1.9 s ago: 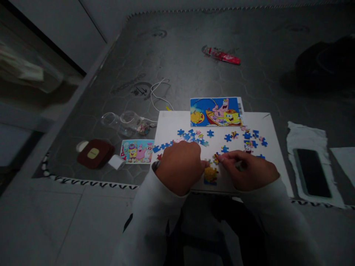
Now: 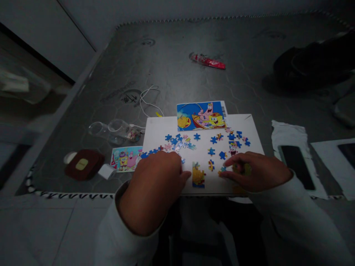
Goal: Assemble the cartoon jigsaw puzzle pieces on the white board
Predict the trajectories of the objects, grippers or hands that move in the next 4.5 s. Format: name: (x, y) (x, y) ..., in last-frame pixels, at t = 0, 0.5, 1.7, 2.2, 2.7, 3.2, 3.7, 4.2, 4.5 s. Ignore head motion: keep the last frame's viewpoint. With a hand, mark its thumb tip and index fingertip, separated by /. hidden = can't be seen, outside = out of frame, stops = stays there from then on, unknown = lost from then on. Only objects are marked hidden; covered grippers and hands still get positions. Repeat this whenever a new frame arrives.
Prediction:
yellow, red and blue puzzle piece: (211, 166) (211, 166) (211, 166) (211, 166) (211, 165) (211, 168) (210, 166) (207, 172) (205, 172)
teal puzzle piece: (223, 169) (219, 171) (198, 165) stops
left hand: (185, 172)/(176, 172) (192, 172)/(182, 171) (195, 172)/(184, 171) (190, 171)/(180, 170) (198, 173)/(188, 172) (194, 174)/(185, 173) (196, 168)/(185, 168) stops
right hand: (223, 171)/(226, 165) (219, 170)/(224, 168) (204, 163)/(203, 162) (226, 153)/(225, 153) (214, 168)/(213, 160) (217, 167)/(212, 163) (216, 163)/(210, 159) (212, 167)/(206, 164) (209, 167)/(204, 166)

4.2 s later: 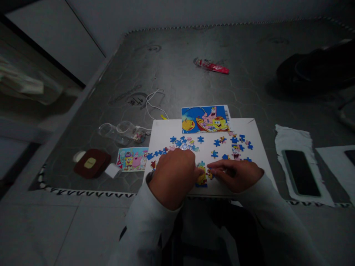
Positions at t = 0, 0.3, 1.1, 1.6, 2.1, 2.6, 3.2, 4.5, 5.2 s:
left hand: (200, 170)/(190, 169) (199, 170)/(190, 170) (200, 170)/(191, 172) (200, 171)/(191, 171) (201, 170)/(191, 170) (201, 170)/(191, 170) (200, 170)/(191, 170) (200, 171)/(188, 177) (199, 169)/(187, 177)
right hand: (215, 169)/(209, 166) (211, 169)/(207, 168) (213, 173)/(212, 167) (213, 171)/(212, 168) (212, 169)/(211, 168) (212, 168)/(210, 167) (210, 172)/(209, 169) (212, 171)/(213, 174) (214, 170)/(211, 173)

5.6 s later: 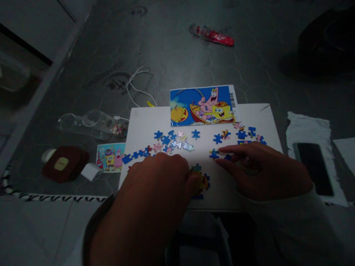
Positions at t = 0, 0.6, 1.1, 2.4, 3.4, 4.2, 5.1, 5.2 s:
blue puzzle piece with a yellow-green patch: (214, 154) (210, 160) (211, 162) (205, 168) stops
dark blue puzzle piece: (228, 157) (228, 157) (228, 157) hidden (228, 162) (218, 174) (209, 191) (209, 191)
left hand: (192, 173)/(178, 188) (188, 173)/(174, 181) (190, 172)/(176, 178) (190, 170)/(176, 177) (192, 172)/(179, 184) (197, 173)/(181, 182) (193, 171)/(180, 178) (193, 172)/(179, 178)
right hand: (219, 163)/(216, 152) (216, 163)/(214, 157) (217, 164)/(213, 157) (211, 167)/(200, 160) (235, 168)/(228, 156) (226, 173)/(218, 166) (215, 189)/(213, 190) (216, 188)/(213, 186)

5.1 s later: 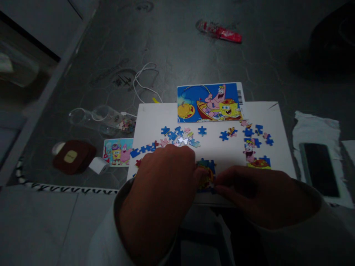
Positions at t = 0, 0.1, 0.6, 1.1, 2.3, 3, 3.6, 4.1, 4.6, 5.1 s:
right hand: (221, 184)/(219, 185) (221, 184)/(219, 182) (221, 184)/(231, 185) (220, 181)/(230, 180) (220, 181)/(222, 188) (220, 182)/(225, 186) (220, 189)/(222, 184) (215, 181)/(221, 182) (217, 180)/(222, 183) (219, 180)/(221, 180)

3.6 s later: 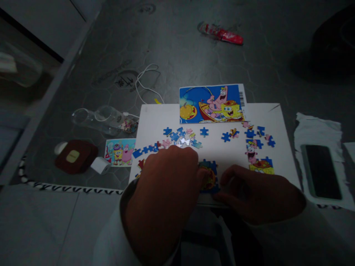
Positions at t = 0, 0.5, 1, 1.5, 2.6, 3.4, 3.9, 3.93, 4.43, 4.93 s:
right hand: (221, 190)/(224, 185) (217, 182)/(223, 183) (219, 181)/(224, 184) (221, 181)/(223, 180) (222, 186)/(223, 188) (216, 182)/(216, 181) (216, 182)/(219, 178) (216, 182)/(219, 178) (217, 182)/(218, 180) (223, 179)/(223, 180)

